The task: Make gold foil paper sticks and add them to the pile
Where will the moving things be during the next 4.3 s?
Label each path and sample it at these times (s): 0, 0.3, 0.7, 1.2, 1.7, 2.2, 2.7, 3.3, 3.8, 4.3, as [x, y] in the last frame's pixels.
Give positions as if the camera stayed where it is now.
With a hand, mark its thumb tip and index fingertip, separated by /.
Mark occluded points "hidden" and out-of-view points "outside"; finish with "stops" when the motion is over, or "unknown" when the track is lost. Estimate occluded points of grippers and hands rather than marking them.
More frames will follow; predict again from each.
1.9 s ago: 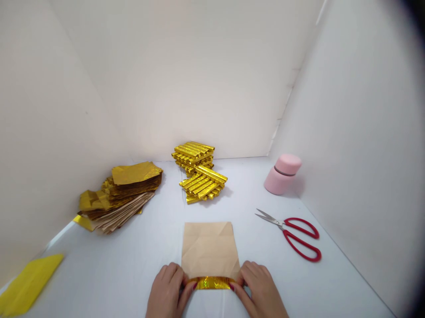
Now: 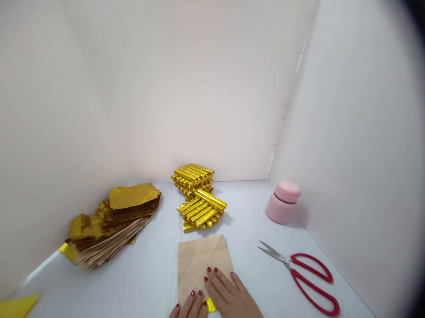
right hand: [213, 297]/[205, 281] [217, 295]/[206, 281] [218, 297]/[206, 281] [203, 286]/[200, 255] [219, 263]/[221, 241] [229, 277]/[223, 253] [230, 278]/[224, 254] [231, 284]/[218, 264] outside/[214, 287] [232, 316]/[223, 285]

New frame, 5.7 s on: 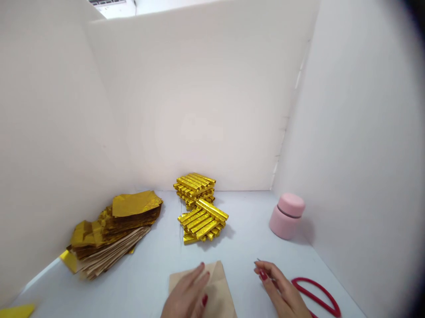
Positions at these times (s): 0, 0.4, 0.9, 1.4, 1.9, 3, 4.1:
tan-backed gold foil sheet: [202, 295] [198, 279] stops
left hand: [205, 299]/[212, 279] [173, 246]/[174, 236] [169, 233]/[169, 224] [189, 207]/[191, 202] [193, 206]/[196, 203] [179, 209]/[183, 206] [181, 215]/[180, 208]
right hand: [263, 274]/[256, 267] [232, 234]/[225, 233] [225, 229]/[219, 230] [224, 227]/[217, 227] [222, 228]/[215, 227] [228, 236]/[224, 236] [213, 245]/[210, 249]

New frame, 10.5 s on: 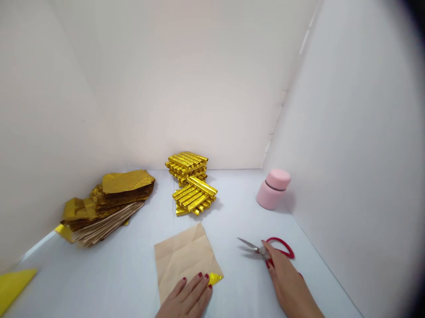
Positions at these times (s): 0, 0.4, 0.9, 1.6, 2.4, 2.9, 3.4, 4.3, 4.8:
red-handled scissors: [268, 254] [254, 269] [250, 269] [248, 267] [253, 269] [257, 270] [253, 266] stops
left hand: [206, 310]/[211, 288] [206, 309]/[210, 288] [216, 309]/[211, 292] [214, 317]/[220, 272] [211, 314]/[220, 272] [212, 310]/[220, 271] stops
right hand: [272, 264]/[261, 247] [254, 273]/[241, 268] [251, 273]/[238, 268] [252, 273]/[237, 266] [255, 274]/[240, 268] [261, 277]/[245, 272] [256, 272]/[241, 265] [258, 278]/[242, 272] [255, 275]/[241, 267]

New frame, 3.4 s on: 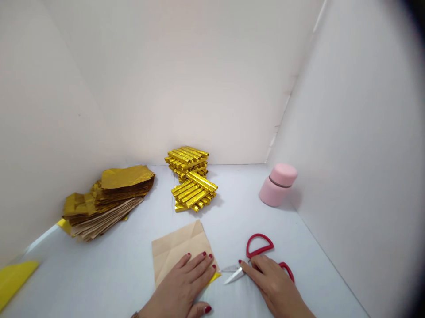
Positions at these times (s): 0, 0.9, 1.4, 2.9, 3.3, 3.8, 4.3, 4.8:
left hand: [210, 310]/[219, 268] [211, 309]/[220, 268] [212, 309]/[219, 268] [215, 303]/[221, 265] [216, 304]/[222, 265] [206, 278]/[218, 276] stops

